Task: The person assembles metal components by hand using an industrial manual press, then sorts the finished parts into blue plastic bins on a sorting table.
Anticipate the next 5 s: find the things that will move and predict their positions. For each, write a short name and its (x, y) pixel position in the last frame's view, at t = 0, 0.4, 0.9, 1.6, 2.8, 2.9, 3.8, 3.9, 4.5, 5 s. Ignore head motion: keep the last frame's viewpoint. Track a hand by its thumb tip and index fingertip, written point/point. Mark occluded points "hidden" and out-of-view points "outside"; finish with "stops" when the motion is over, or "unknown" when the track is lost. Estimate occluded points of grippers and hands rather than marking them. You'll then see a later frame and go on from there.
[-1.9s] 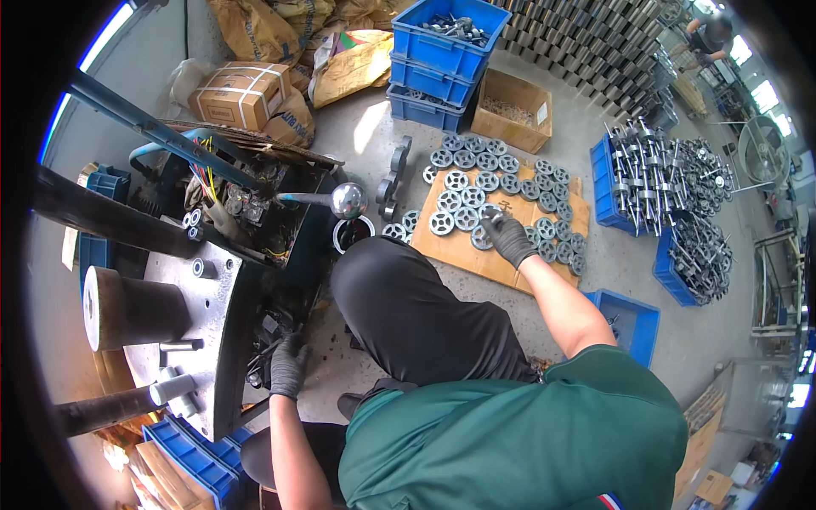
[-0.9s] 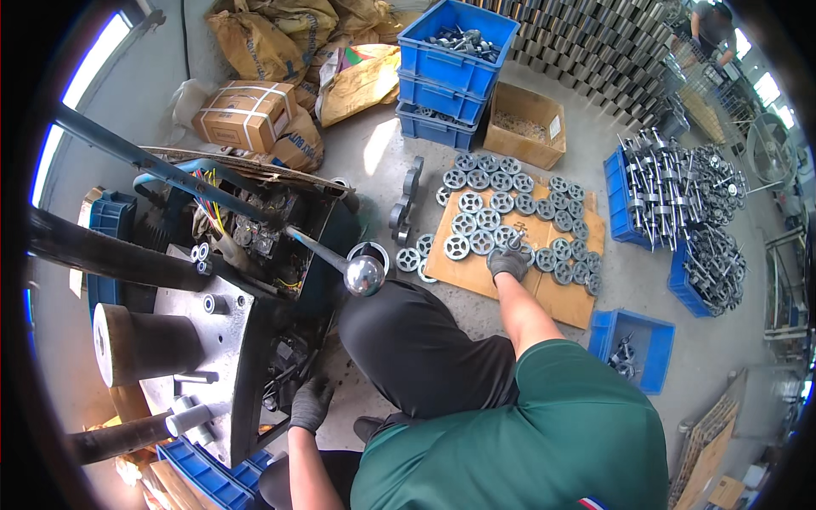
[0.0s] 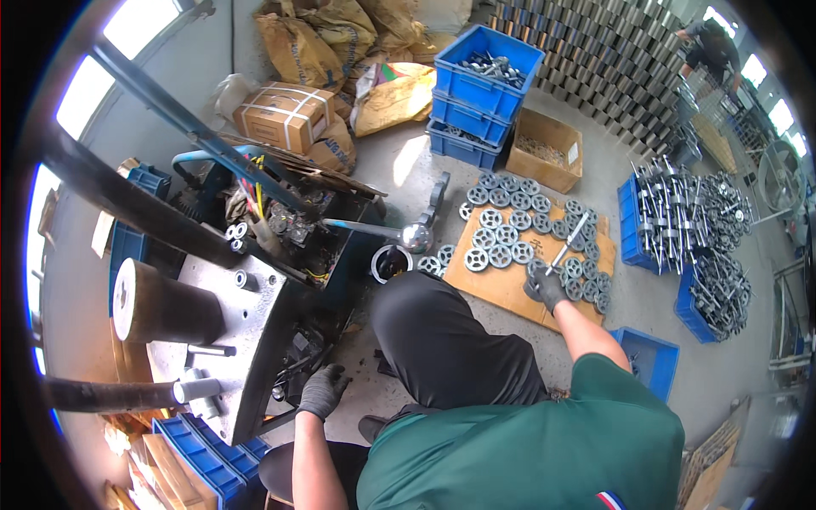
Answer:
steel shaft with collar: (566, 246) (592, 276) (266, 360) (262, 351) (64, 288) (65, 268) (71, 241) stops
spoked metal gear wheel: (539, 283) (478, 324) (341, 393) (326, 359) (123, 288) (123, 282) (131, 285) stops
blue press lever with chrome ball knob: (367, 228) (367, 228) (367, 228) (353, 227) (350, 227) (350, 227) (364, 241) (372, 243) stops
left hand: (346, 380)/(341, 370) (346, 358)/(338, 341) (326, 363)/(319, 355) (303, 340)/(304, 337) (112, 273)/(105, 276) (115, 266)/(107, 265) (109, 257)/(111, 257) stops
right hand: (533, 269)/(532, 269) (493, 300)/(476, 287) (336, 372)/(338, 352) (388, 242)/(366, 220) (374, 268)/(361, 237) (375, 269)/(362, 239) (421, 296)/(404, 279) (438, 301)/(433, 289) (436, 289)/(436, 279) (447, 295)/(441, 285)

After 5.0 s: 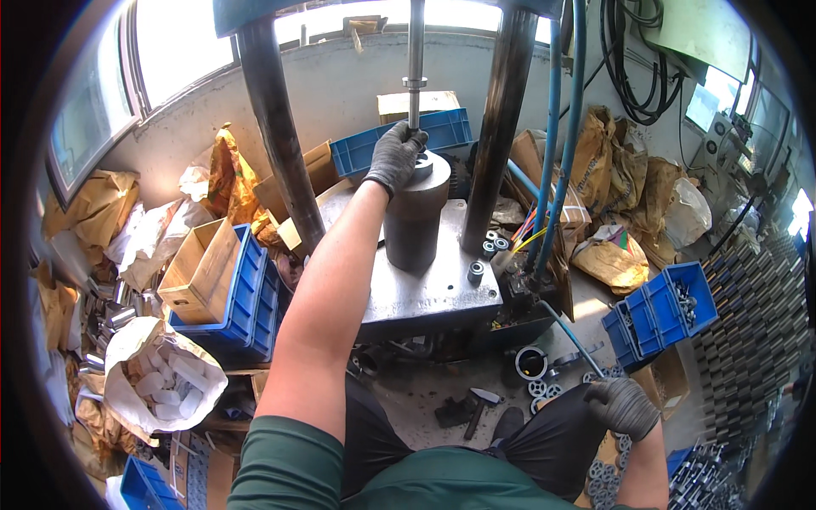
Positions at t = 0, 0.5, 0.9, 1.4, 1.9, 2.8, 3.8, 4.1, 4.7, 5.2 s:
steel shaft with collar: (414, 83) (414, 84) (416, 85) (415, 88) (414, 93) (415, 104) stops
blue press lever with chrome ball knob: (576, 342) (590, 280) (574, 344) (576, 343) (577, 345) (577, 345) (579, 342) (579, 339) (580, 336) (587, 267)
left hand: (425, 134)/(422, 138) (425, 133)/(422, 136) (425, 133)/(423, 136) (425, 136)/(423, 139) (411, 119)/(418, 129) (413, 131)/(419, 127) (408, 135)/(421, 130) (409, 136)/(421, 132) (407, 138)/(420, 133) (419, 121)/(419, 125)
right hand: (592, 406)/(589, 399) (626, 220)/(624, 210) (585, 409)/(585, 400) (590, 403)/(584, 391) (587, 405)/(585, 400) (577, 408)/(583, 390) (593, 396)/(589, 385) (596, 390)/(592, 377) (599, 383)/(596, 372) (609, 187)/(616, 183)

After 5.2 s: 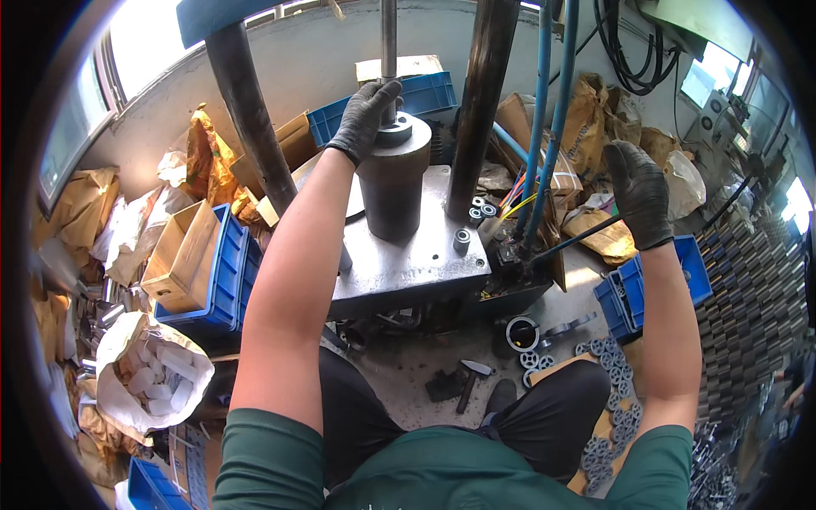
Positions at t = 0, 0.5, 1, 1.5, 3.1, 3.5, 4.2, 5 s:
steel shaft with collar: (389, 66) (384, 63) (389, 61) (389, 61) (330, 60) (335, 60) (357, 50) (409, 37)
spoked metal gear wheel: (393, 129) (386, 129) (385, 129) (385, 129) (371, 111) (384, 104) (385, 99) (409, 93)
blue press lever with chrome ball knob: (580, 236) (585, 235) (584, 234) (589, 272) (595, 307) (595, 307) (594, 256) (585, 273)
small steel nut: (463, 236) (463, 236) (463, 236) (460, 237) hidden (417, 132) stops
left hand: (396, 83)/(398, 88) (363, 80)/(375, 83) (461, 233)/(464, 220) (460, 243)/(457, 235) (338, 65)/(356, 77) (332, 56)/(352, 68) (348, 43)/(369, 60) (406, 21)/(417, 46)
right hand: (605, 151)/(612, 148) (608, 155)/(610, 150) (607, 163)/(605, 149) (618, 239)/(620, 220) (418, 151)/(421, 145) (509, 285)/(507, 268) (601, 200)/(614, 177) (604, 256)/(611, 231)

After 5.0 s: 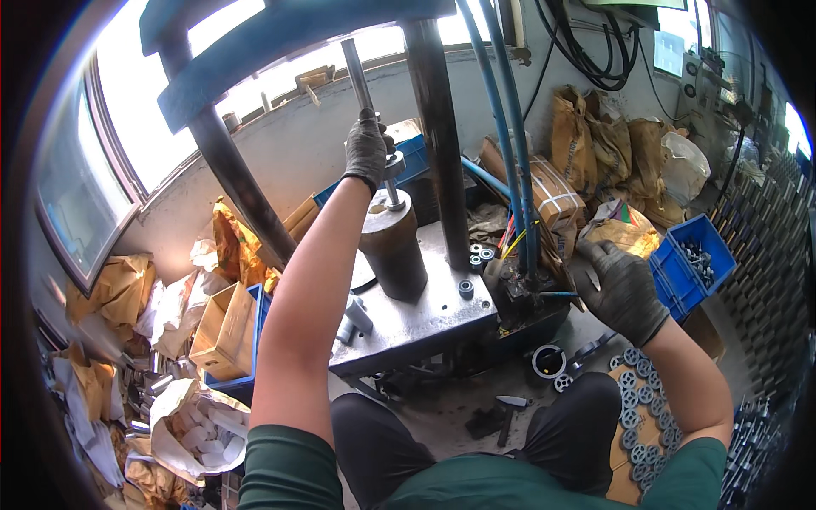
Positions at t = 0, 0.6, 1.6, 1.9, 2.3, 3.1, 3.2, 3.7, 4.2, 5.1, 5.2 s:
blue press lever with chrome ball knob: (569, 295) (572, 316) (576, 335) (575, 299) (574, 305) (578, 334) (578, 334) (580, 333) (580, 333) (578, 316) (577, 300)
right hand: (582, 274)/(585, 248) (583, 355)/(585, 333) (596, 398)/(593, 385) (599, 274)/(596, 257) (600, 306)/(596, 282) (597, 394)/(591, 383) (596, 389)/(589, 378) (597, 392)/(595, 381) (599, 392)/(595, 381) (605, 331)/(600, 317) (608, 279)/(602, 268)

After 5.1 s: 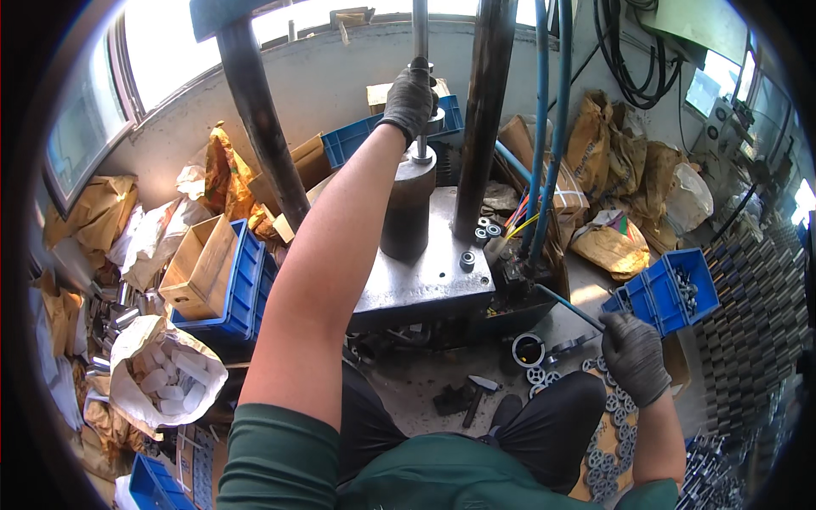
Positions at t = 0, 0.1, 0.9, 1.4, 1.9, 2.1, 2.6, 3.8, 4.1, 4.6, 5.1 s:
steel shaft with collar: (421, 71) (421, 70) (427, 137) (462, 303) (458, 308) (467, 335) (470, 333) outside outside hidden hidden
spoked metal gear wheel: (428, 121) (428, 120) (467, 216) (469, 338) (471, 342) (483, 384) (478, 374) outside outside hidden hidden
blue press lever with chrome ball knob: (578, 312) (581, 296) (583, 270) (574, 311) (584, 314) stops
small steel nut: (421, 159) (421, 159) (475, 250) (479, 383) (486, 385) (488, 429) (469, 410) hidden hidden hidden hidden
left hand: (424, 55)/(432, 79) (416, 58)/(432, 84) (414, 140)/(461, 179) (463, 283)/(470, 298) (458, 289)/(466, 303) (475, 329)/(483, 346) (455, 318)/(468, 318) (422, 374)/(423, 371) (419, 378)/(421, 374) (438, 364)/(440, 357) (296, 387)/(296, 382)
right hand: (606, 332)/(604, 318) (619, 283)/(617, 271) (599, 217)/(614, 226) (597, 327)/(604, 319) (533, 361)/(536, 345) (509, 352)/(497, 362) (495, 357)/(482, 350) outside outside (610, 457)/(612, 455) (551, 329)/(549, 326)

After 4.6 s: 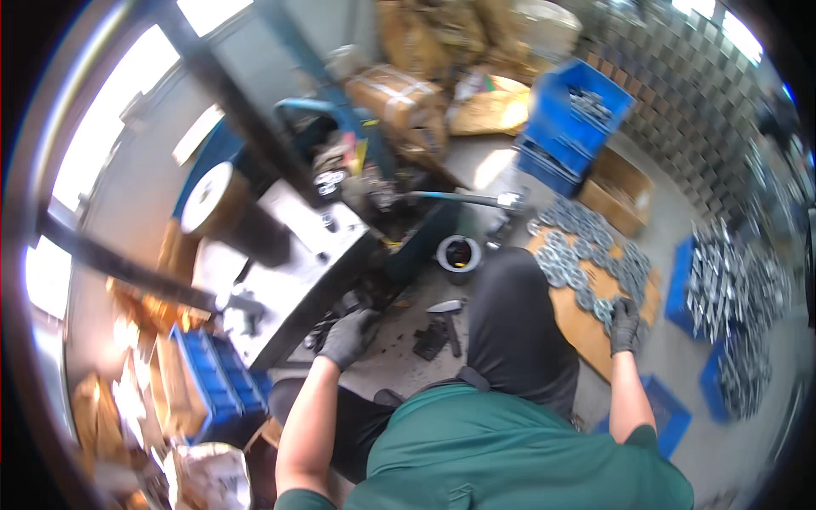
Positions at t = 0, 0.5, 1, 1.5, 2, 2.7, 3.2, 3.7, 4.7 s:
long steel shaft: hidden hidden hidden hidden hidden hidden (234, 424) (274, 397) (301, 268)
left hand: (376, 326)/(375, 318) (288, 427)/(284, 423) outside outside outside outside (262, 456)/(249, 438) (278, 415)/(283, 414) (309, 288)/(315, 278)
right hand: (617, 302)/(617, 299) (458, 224)/(456, 222) (446, 247)/(445, 250) (453, 224)/(453, 225) (460, 228)/(459, 227) (451, 237)/(450, 238) (433, 248)/(431, 247) (420, 259)/(419, 254) (337, 223)/(341, 213)

